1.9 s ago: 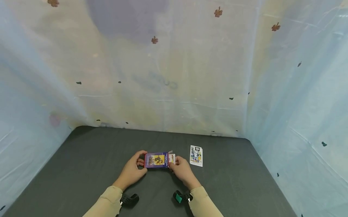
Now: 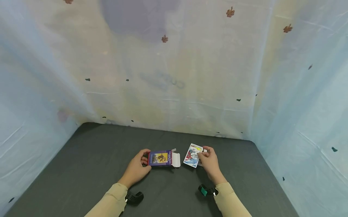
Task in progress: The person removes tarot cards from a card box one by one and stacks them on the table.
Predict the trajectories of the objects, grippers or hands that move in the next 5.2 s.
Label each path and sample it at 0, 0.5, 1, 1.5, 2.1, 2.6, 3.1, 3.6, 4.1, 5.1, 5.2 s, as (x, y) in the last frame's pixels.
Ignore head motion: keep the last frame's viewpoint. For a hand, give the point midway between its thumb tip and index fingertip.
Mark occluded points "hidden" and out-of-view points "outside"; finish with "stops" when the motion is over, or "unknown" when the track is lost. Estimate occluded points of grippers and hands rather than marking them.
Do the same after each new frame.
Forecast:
tarot card with blue and red picture: (193, 156) (199, 151) (202, 155) stops
right hand: (199, 150) (204, 147) (206, 149) (204, 152) (204, 152) (191, 152) (180, 158) (171, 161) (169, 166) (169, 162) (170, 162)

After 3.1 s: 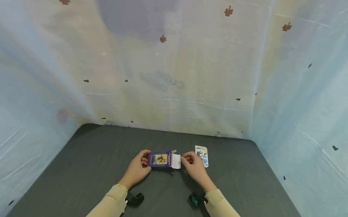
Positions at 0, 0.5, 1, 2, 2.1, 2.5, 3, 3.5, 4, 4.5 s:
right hand: (180, 158) (171, 162) (169, 167) (169, 163) (170, 162) (171, 161) (172, 160) (177, 157) (178, 157) (180, 156)

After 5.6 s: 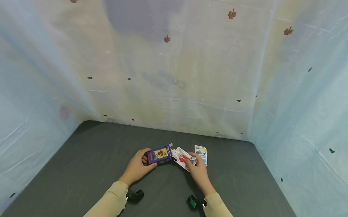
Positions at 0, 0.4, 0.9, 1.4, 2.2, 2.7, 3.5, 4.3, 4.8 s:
tarot card with red-robed figure: (185, 159) (184, 161) (190, 159) (192, 161) (194, 159) (194, 160) (194, 162) (202, 157) (203, 154)
right hand: (184, 158) (183, 161) (189, 159) (191, 160) (194, 159) (194, 160) (194, 162) (202, 159) (204, 155)

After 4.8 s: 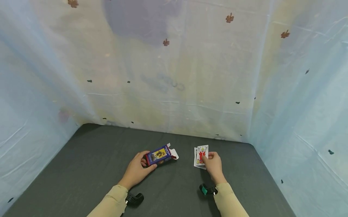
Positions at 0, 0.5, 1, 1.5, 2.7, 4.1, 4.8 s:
right hand: (203, 157) (204, 160) (204, 160) (190, 155) (172, 160) (171, 163) (175, 161)

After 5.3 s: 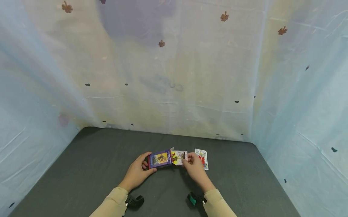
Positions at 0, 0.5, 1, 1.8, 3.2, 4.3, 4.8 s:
tarot card with yellow picture: (178, 158) (180, 158) (181, 158) (180, 159) (209, 156) (203, 159) (202, 159)
right hand: (181, 160) (182, 158) (183, 159) (182, 160) (210, 161) (206, 164) (205, 164)

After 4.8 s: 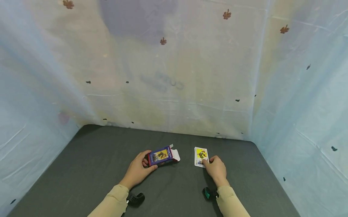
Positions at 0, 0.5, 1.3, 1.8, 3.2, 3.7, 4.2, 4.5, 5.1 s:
right hand: (205, 162) (201, 162) (187, 160) (181, 164) (178, 168) (179, 164) (175, 158) stops

